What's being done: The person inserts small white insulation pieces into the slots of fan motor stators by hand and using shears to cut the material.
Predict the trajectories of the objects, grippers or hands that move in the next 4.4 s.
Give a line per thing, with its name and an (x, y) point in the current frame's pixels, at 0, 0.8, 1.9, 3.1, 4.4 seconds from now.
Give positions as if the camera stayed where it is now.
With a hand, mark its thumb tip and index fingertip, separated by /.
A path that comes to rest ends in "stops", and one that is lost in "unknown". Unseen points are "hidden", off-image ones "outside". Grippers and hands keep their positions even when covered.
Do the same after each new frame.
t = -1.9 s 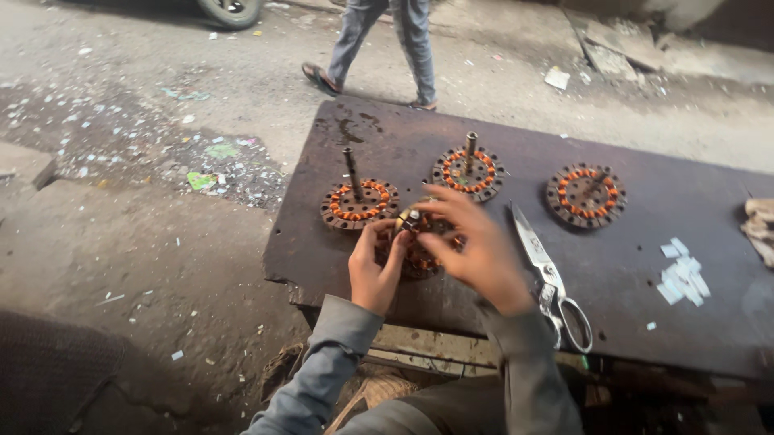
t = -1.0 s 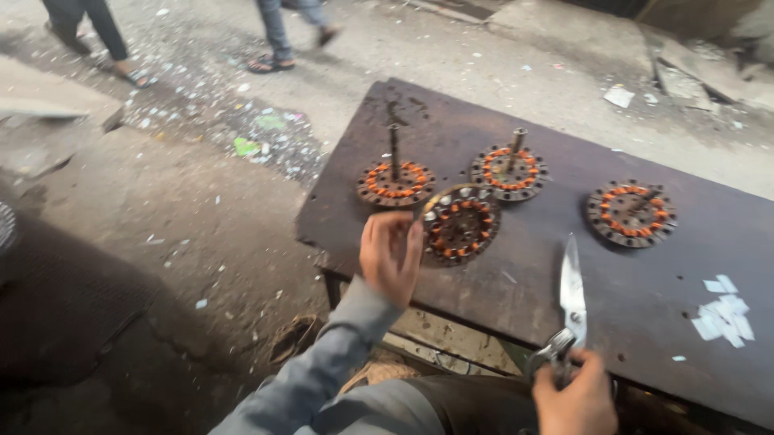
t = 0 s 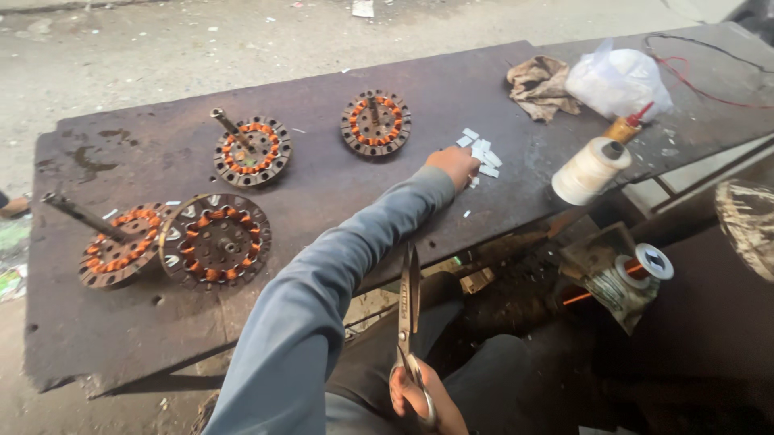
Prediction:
large metal shears: (408, 329) (394, 295) (396, 276) (402, 282) (488, 266)
small white insulation piece: hidden (382, 222) (389, 234) (401, 238) (418, 285)
left hand: (467, 177)/(471, 174) (377, 219)/(384, 212) (387, 240)/(390, 230) (397, 241)/(398, 233) (409, 286)/(412, 281)
right hand: (392, 370)/(397, 382) (361, 340)/(377, 340) (361, 312)/(386, 315) (380, 316)/(392, 316) (422, 297)/(440, 287)

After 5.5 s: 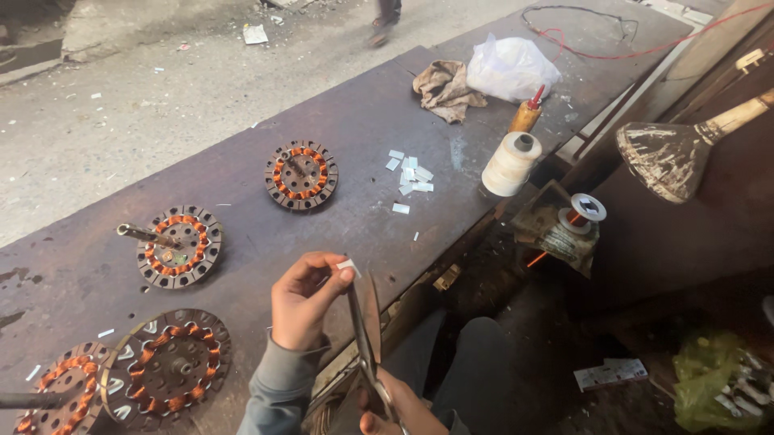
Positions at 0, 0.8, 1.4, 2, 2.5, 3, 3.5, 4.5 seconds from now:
large metal shears: (368, 360) (378, 356) (351, 374) (297, 378) (309, 375) (290, 395) (280, 413) (291, 414)
small white insulation piece: (348, 267) (365, 295) (362, 307) (310, 294) (307, 293) (270, 289) (264, 285) (277, 291)
left hand: (347, 277)/(342, 262) (363, 306)/(366, 294) (357, 318)/(363, 295) (308, 305)/(313, 281) (302, 304)/(300, 285) (276, 299)/(266, 277) (260, 291)/(251, 285) (266, 297)/(257, 284)
right hand: (357, 408)/(350, 387) (368, 393)/(364, 394) (344, 402)/(339, 404) (352, 413)/(348, 408) (337, 426)/(364, 415) (332, 430)/(342, 423) outside/(340, 429) outside/(359, 433)

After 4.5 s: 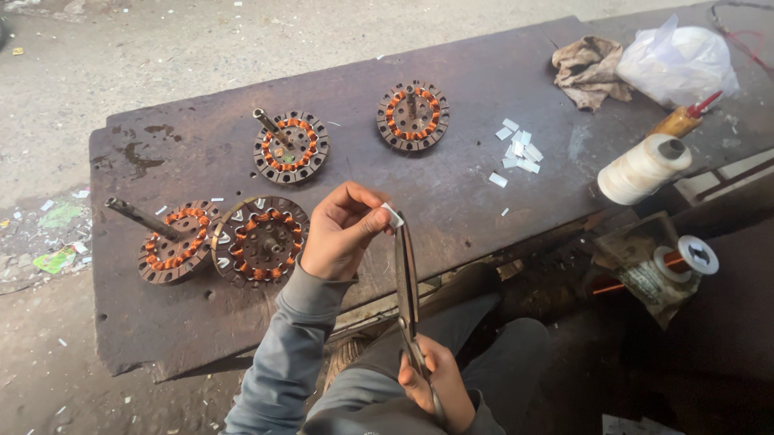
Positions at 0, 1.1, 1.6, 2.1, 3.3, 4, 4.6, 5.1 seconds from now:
large metal shears: (409, 321) (405, 320) (398, 280) (438, 205) (426, 197) stops
small white insulation piece: (393, 215) (405, 226) (391, 233) (380, 238) hidden hidden (367, 301) (235, 253)
left hand: (382, 217)/(377, 202) (396, 221)/(392, 211) (339, 200)/(337, 199) (375, 249)/(376, 237) (390, 248)/(388, 250) (424, 266)/(421, 267) (361, 299)/(352, 294) (251, 281)/(213, 259)
right hand: (402, 378)/(408, 372) (409, 377)/(404, 364) (429, 305)/(438, 314) (441, 214)/(455, 213) unknown

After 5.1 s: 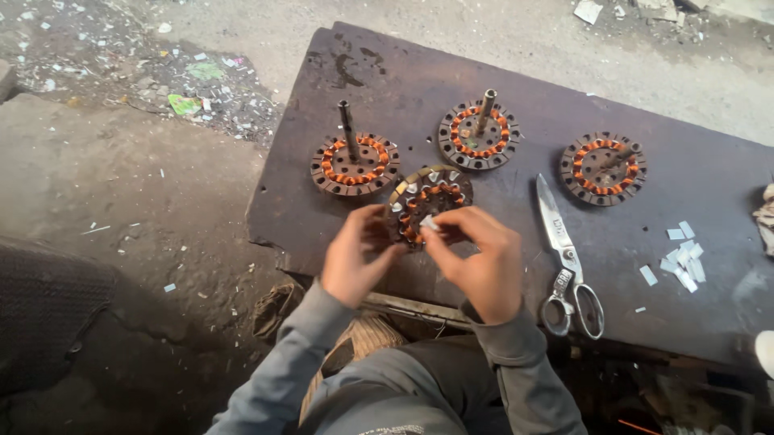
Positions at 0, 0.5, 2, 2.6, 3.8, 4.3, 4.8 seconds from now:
copper-wound stator with white slot inserts: (429, 207) (440, 217) (435, 223) (434, 227) (416, 218) (425, 219) (441, 215)
small white insulation piece: (429, 224) hidden (416, 194) (431, 209) (400, 194) (402, 198) hidden
left hand: (400, 246)/(382, 208) (407, 229)/(411, 193) (414, 220)/(410, 187) (423, 225)/(417, 191) (401, 204)/(392, 200) stops
right hand: (428, 232)/(436, 223) (415, 212)/(418, 204) (423, 193)/(436, 189) (438, 212)/(443, 197) (412, 198)/(416, 174) (411, 204)/(415, 180) (471, 247)/(494, 220)

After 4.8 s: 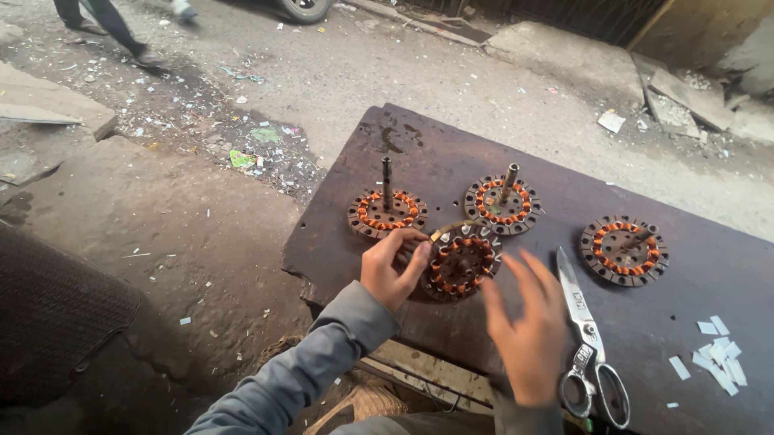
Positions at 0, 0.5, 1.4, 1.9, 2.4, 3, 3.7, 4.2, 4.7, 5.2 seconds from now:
large metal shears: (588, 330) (589, 322) (577, 363) outside outside (502, 422) (532, 420) (523, 422) (528, 421) (548, 413)
copper-wound stator with white slot inserts: (460, 260) (456, 256) (437, 258) stops
small white insulation piece: (680, 367) (680, 367) (680, 367) hidden hidden (563, 359) (575, 365) (570, 367) stops
left hand: (425, 244)/(421, 237) (420, 241)/(416, 235) (608, 385)/(631, 372) (682, 399)/(681, 398) (580, 417)/(614, 411) (564, 361)/(574, 354) (576, 368)/(582, 362) (571, 374)/(577, 367) (571, 369)/(577, 363) (570, 374)/(573, 368)
right hand: (487, 287)/(509, 263) (564, 373)/(576, 359) (552, 410)/(576, 401) outside outside (459, 430)/(451, 434) (477, 418)/outside (469, 431)/outside (474, 418)/outside (500, 414)/outside

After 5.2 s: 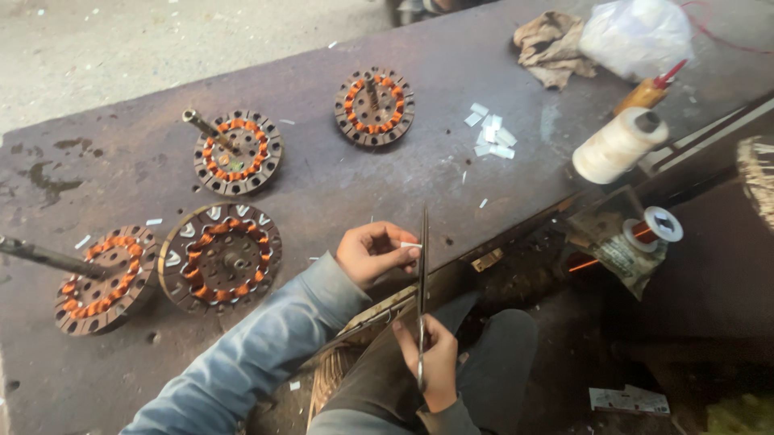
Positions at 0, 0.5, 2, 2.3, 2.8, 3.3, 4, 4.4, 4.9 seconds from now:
large metal shears: (423, 290) (495, 271) (488, 243) (488, 257) (474, 258) (402, 294) (401, 318) (398, 309) (395, 312)
small white insulation piece: (410, 245) (424, 261) (441, 262) (442, 267) (426, 244) (415, 230) (391, 214) stops
left hand: (410, 252)/(411, 243) (415, 260)/(423, 249) (427, 263)/(428, 255) (427, 267)/(431, 259) (419, 242)/(422, 233) (406, 228)/(412, 216) (384, 216)/(385, 202) (390, 218)/(392, 199) (389, 218)/(392, 200)
right hand: (397, 322)/(408, 341) (433, 302)/(439, 294) (446, 271)/(460, 270) (440, 277)/(459, 279) (435, 281)/(443, 286) (378, 327)/(385, 335) (386, 352)/(388, 358) (395, 351)/(392, 360) (399, 357)/(386, 363)

